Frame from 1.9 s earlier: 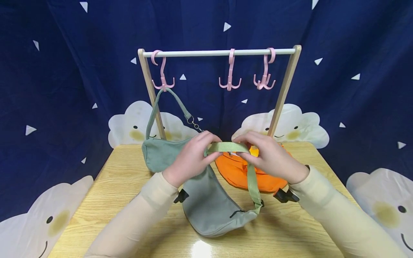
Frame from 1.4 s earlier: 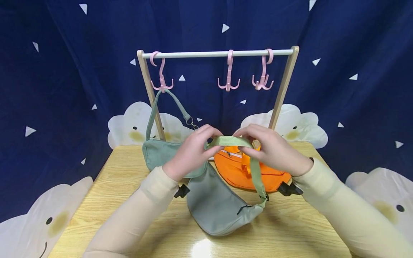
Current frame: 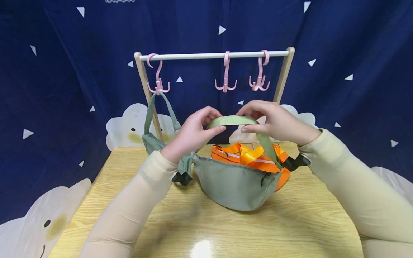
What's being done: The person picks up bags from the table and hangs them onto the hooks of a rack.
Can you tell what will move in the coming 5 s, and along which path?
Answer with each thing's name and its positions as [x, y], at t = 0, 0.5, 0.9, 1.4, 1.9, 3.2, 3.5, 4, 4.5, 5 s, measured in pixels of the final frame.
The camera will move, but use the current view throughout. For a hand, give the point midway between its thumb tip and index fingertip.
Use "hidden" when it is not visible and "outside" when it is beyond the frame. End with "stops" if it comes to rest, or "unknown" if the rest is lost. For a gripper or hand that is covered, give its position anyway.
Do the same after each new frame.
gray crescent bag with green strap: [235, 184] [234, 175] [234, 174] [234, 171] [232, 165] [228, 160] [227, 160] [226, 161] stops
left hand: [225, 124] [221, 115] [221, 111] [223, 108] [220, 100] [218, 86] [218, 86] [216, 89] [216, 93] [216, 99]
right hand: [242, 124] [242, 117] [242, 113] [243, 105] [241, 96] [235, 80] [234, 80] [232, 84] [231, 89] [231, 94]

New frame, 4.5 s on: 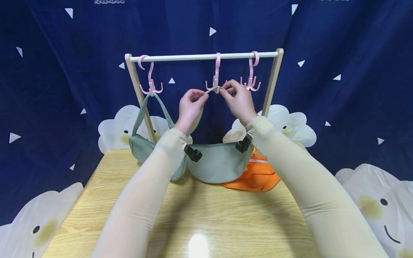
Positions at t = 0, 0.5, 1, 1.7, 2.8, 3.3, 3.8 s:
left hand: [208, 94] [208, 100] [203, 105] [194, 125] [205, 150] [208, 158] [211, 163]
right hand: [223, 90] [223, 94] [229, 101] [248, 113] [261, 141] [255, 151] [253, 152]

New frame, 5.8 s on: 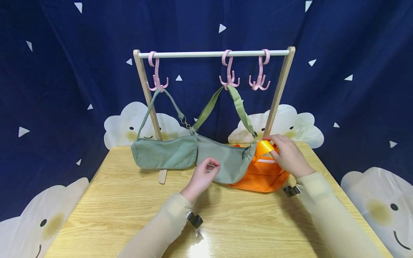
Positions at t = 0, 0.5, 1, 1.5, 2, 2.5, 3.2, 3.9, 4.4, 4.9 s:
orange waist bag: [262, 172] [262, 173] [264, 173] [264, 178] [261, 189] [258, 197] [252, 202] [251, 202] [253, 197] [254, 193]
left hand: [221, 166] [224, 167] [231, 162] [246, 154] [257, 154] [255, 159] [244, 156] [241, 149] [240, 139] [242, 133]
right hand: [268, 145] [268, 153] [269, 149] [268, 148] [260, 155] [256, 159] [262, 153] [266, 142] [270, 134] [273, 126]

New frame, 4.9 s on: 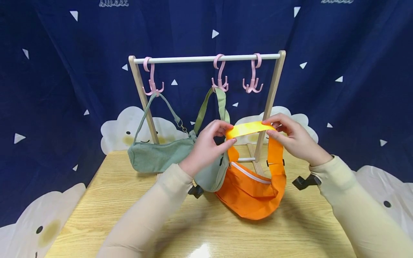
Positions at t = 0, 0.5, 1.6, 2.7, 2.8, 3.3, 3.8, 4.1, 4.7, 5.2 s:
orange waist bag: [249, 193] [249, 191] [256, 187] [258, 179] stops
left hand: [236, 134] [237, 130] [240, 111] [238, 99] [238, 98] [235, 100] [235, 101] [235, 100] [234, 102] [235, 105]
right hand: [267, 128] [267, 122] [271, 103] [267, 89] [266, 89] [262, 85] [258, 82] [256, 81] [255, 83] [255, 86]

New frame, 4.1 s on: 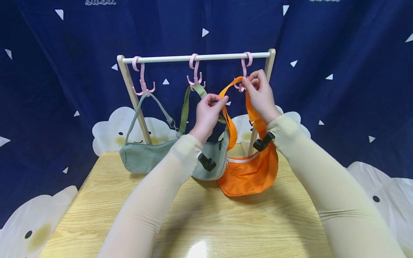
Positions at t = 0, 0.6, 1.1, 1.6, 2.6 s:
left hand: [226, 99] [225, 101] [226, 104] [227, 105] [228, 110]
right hand: [247, 80] [245, 82] [246, 84] [245, 85] [249, 90]

